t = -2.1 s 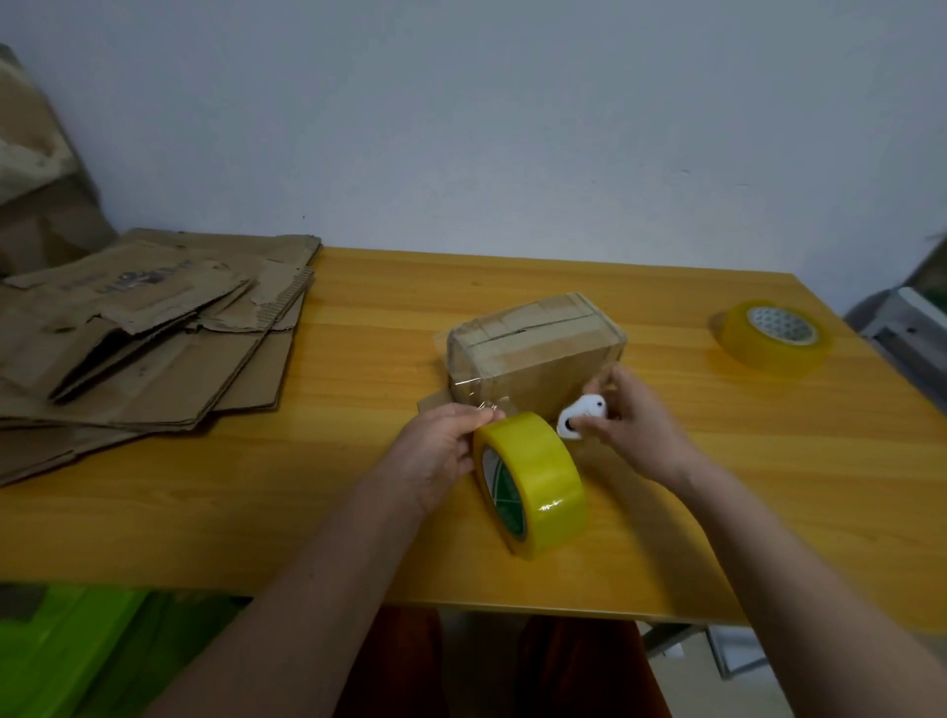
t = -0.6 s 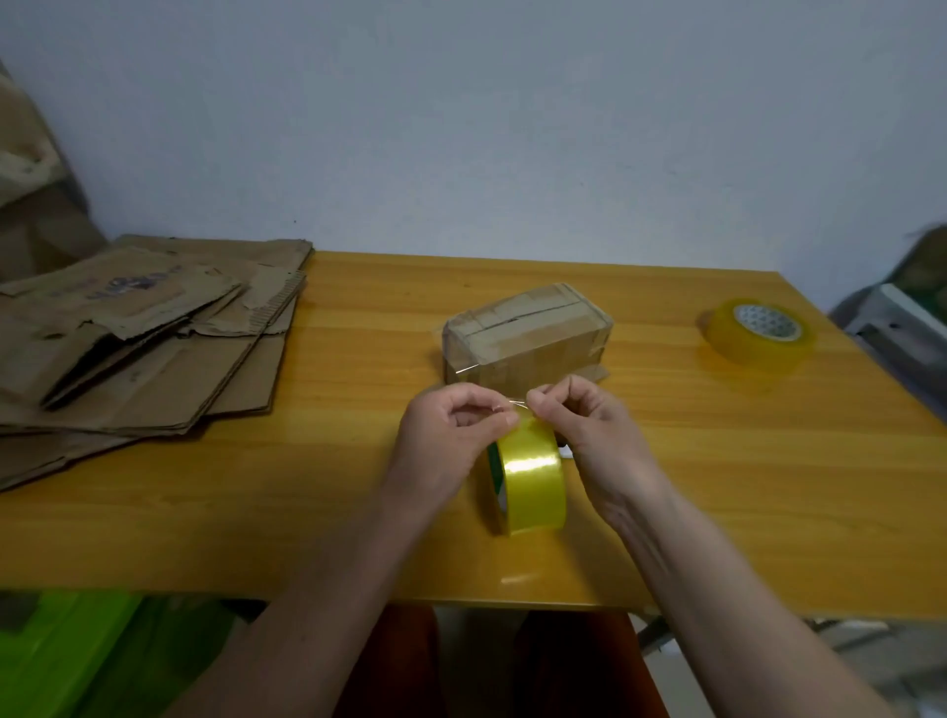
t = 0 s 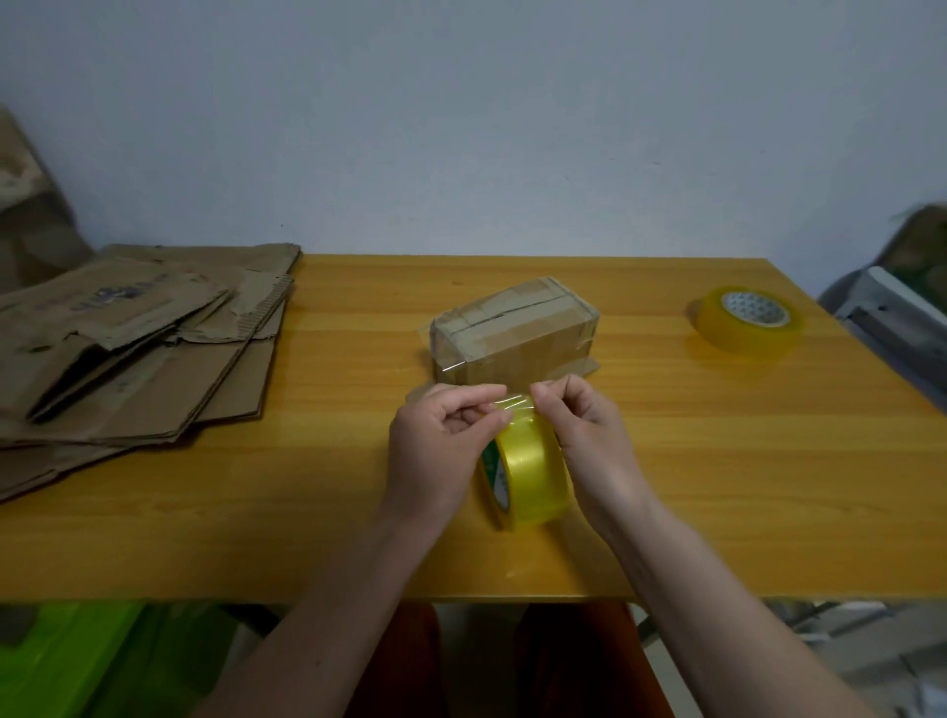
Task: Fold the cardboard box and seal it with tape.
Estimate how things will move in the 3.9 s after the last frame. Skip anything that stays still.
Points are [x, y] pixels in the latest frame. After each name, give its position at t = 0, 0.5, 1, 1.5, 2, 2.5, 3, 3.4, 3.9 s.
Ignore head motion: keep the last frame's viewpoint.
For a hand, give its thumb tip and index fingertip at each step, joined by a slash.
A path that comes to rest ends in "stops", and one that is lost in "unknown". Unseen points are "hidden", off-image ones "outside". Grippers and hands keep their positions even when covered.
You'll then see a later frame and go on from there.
small taped cardboard box: [513, 336] [513, 336] [517, 350] [479, 395] [458, 397] [458, 397] [456, 395] stops
yellow tape roll with green core: [524, 465] [525, 454] [652, 430] [657, 437] stops
left hand: [509, 415]/[504, 387] [501, 393]/[499, 396] [471, 305]/[471, 292] [439, 363]/[428, 394] [420, 377]/[425, 390] [450, 412]/[433, 380] [427, 455]/[431, 379] [455, 432]/[393, 368] [434, 425]/[402, 374]
right hand: [530, 385]/[538, 409] [509, 428]/[544, 392] [621, 446]/[642, 430] [514, 307]/[494, 304] [504, 343]/[453, 361] [463, 423]/[466, 358] [445, 427]/[464, 362] [445, 425]/[463, 358] [453, 427]/[465, 358]

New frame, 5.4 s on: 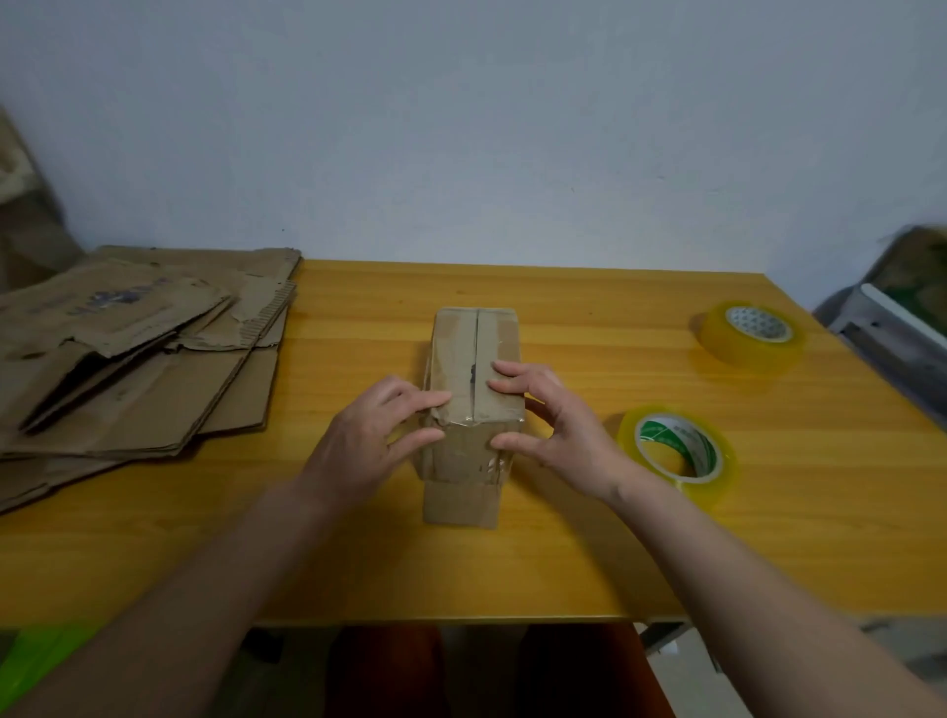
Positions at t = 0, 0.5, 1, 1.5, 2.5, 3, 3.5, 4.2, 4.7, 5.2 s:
small taped cardboard box: [471, 403] [470, 407] [470, 411] [466, 414] [463, 384] [475, 384] [480, 389] [542, 301] [659, 259] [778, 196]
left hand: [442, 425]/[444, 389] [456, 396]/[439, 374] [480, 394]/[420, 337] [453, 402]/[428, 360] [438, 339]/[414, 332] [469, 360]/[434, 308] [488, 437]/[452, 322] [474, 320]/[468, 305] [592, 233]/[571, 228] [733, 190]/[720, 194]
right hand: [494, 443]/[489, 386] [486, 417]/[482, 386] [480, 354]/[465, 345] [455, 333]/[468, 307] [525, 413]/[530, 397] [511, 402]/[527, 380] [483, 412]/[517, 405] [594, 361]/[585, 343] [769, 279]/[745, 268] [902, 191]/[883, 205]

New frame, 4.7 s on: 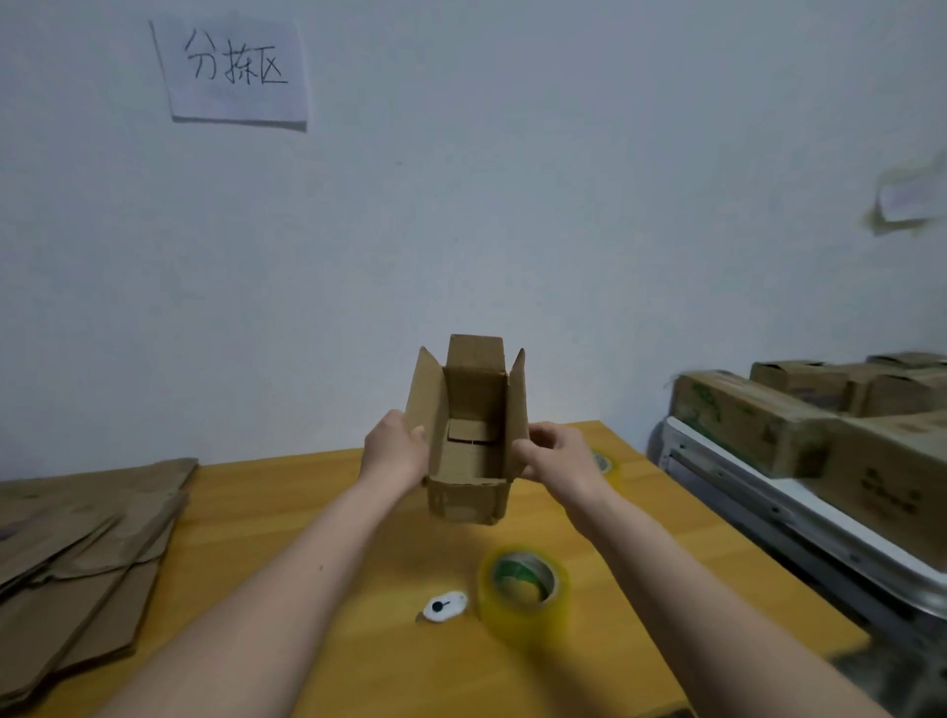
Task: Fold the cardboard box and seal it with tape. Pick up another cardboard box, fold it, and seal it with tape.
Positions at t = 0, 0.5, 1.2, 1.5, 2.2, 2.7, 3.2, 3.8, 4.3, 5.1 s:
small taped cardboard box: [471, 432] [556, 373] [602, 400] [605, 406] [595, 409] stops
cardboard box with blue print: [37, 540] [37, 540] [37, 540] [37, 540] [37, 540] [37, 540] outside outside [229, 524] [329, 549]
left hand: [415, 423]/[405, 420] [520, 378]/[517, 380] [584, 403]/[587, 402] [592, 399]/[593, 404] [502, 445]/[487, 438] [220, 586]/[200, 559] outside outside [248, 519]/[222, 520] [346, 486]/[349, 509]
right hand: [516, 441]/[504, 436] [604, 372]/[598, 380] [648, 408]/[643, 396] [627, 424]/[630, 410] [584, 441]/[569, 431] [365, 512]/[323, 478] [124, 646]/[55, 615] [64, 656]/[54, 599] [241, 467]/[245, 473] [352, 516]/[322, 515]

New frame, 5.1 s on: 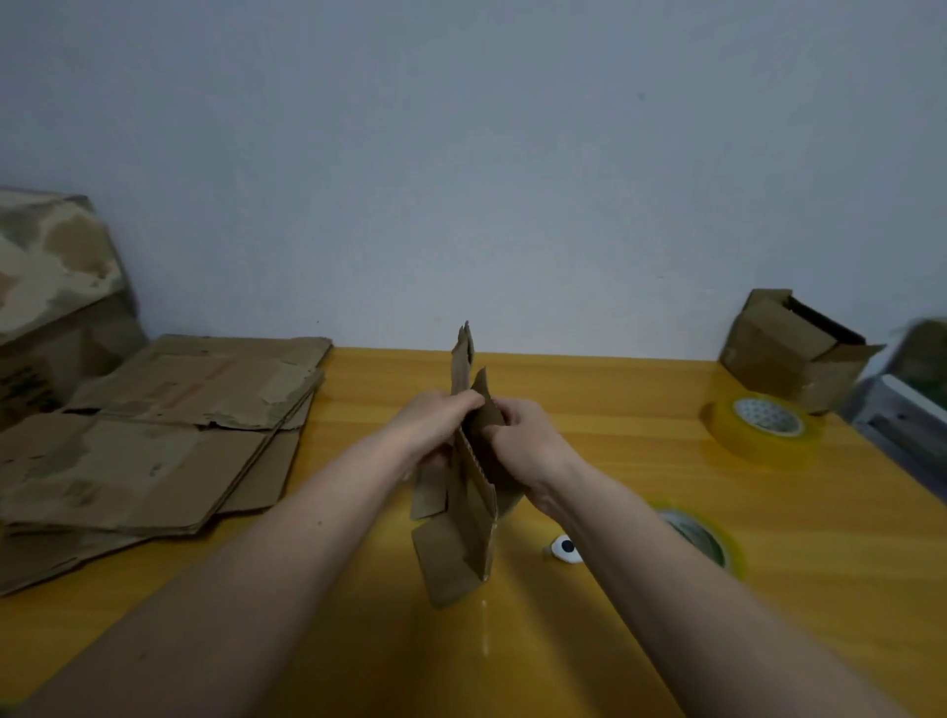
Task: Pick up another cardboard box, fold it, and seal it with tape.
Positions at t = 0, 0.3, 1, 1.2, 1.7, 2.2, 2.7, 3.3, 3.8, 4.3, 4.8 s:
cardboard box with blue print: [466, 471] [468, 450] [470, 446] [470, 441] [456, 431] [456, 419] [426, 424] [445, 434] [445, 442] [452, 448] [450, 460]
left hand: [483, 398]/[484, 424] [418, 398]/[426, 397] [388, 427]/[396, 377] [426, 420]/[418, 412] [386, 406]/[433, 444] [390, 398]/[428, 448] [374, 443]/[395, 457] [400, 467]/[417, 471] [398, 458]/[405, 459] [404, 452]/[395, 464] [377, 457]/[393, 459]
right hand: [489, 434]/[456, 427] [527, 415]/[506, 402] [512, 411]/[514, 350] [517, 420]/[517, 377] [488, 440]/[498, 389] [489, 434]/[497, 402] [478, 439]/[466, 405] [492, 424]/[476, 390] [482, 435]/[473, 433] [479, 427]/[459, 452] [481, 465]/[472, 481]

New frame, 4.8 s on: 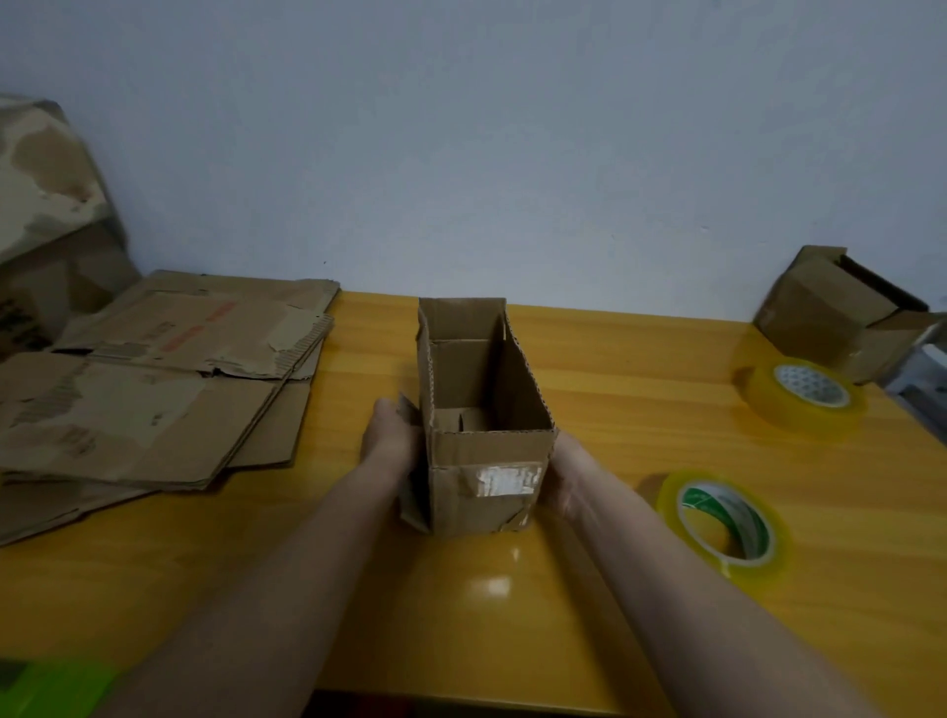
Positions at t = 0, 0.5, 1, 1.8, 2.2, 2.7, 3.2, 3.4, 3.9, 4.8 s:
cardboard box with blue print: [479, 422] [475, 436] [478, 438] [486, 444] [487, 443] [486, 447] [481, 448] [473, 451] [495, 491] [534, 478]
left hand: [396, 414]/[414, 417] [388, 411]/[374, 398] [460, 390]/[442, 350] [449, 424]/[434, 368] [485, 455]/[413, 359] [479, 447]/[371, 351] [524, 491]/[471, 392] [529, 491]/[474, 397] [503, 538]/[505, 409] [643, 485]/[599, 395]
right hand: [510, 427]/[501, 444] [471, 378]/[486, 324] [521, 380]/[521, 325] [543, 406]/[526, 395] [492, 365]/[521, 297] [481, 448]/[492, 375] [500, 378]/[529, 331] [474, 421]/[470, 394] [519, 460]/[495, 417] [621, 403]/[608, 379]

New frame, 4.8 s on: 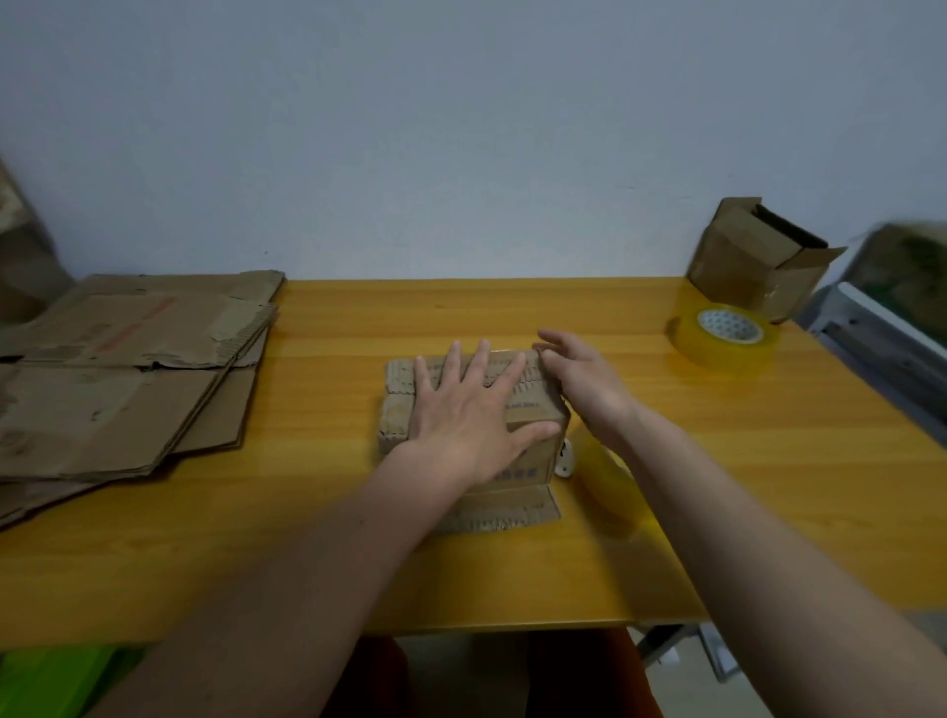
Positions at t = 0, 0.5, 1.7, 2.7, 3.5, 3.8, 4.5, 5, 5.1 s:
yellow tape roll with green core: [620, 472] [650, 471] [490, 350] [473, 316] [424, 325] [403, 329] [417, 320] [416, 312] [416, 309]
left hand: [560, 422]/[522, 348] [551, 401]/[529, 345] [448, 337]/[446, 358] [430, 348]/[441, 346] [350, 382]/[357, 374] [350, 386]/[356, 395] [335, 378]/[348, 383] [338, 364]/[350, 366] [339, 361]/[351, 362]
right hand: [543, 353]/[533, 334] [603, 516]/[621, 460] [519, 412]/[523, 349] [516, 326]/[513, 314] [503, 332]/[498, 299] [484, 323]/[474, 321] [486, 316]/[494, 298] [488, 303]/[491, 305] [490, 298]/[496, 299]

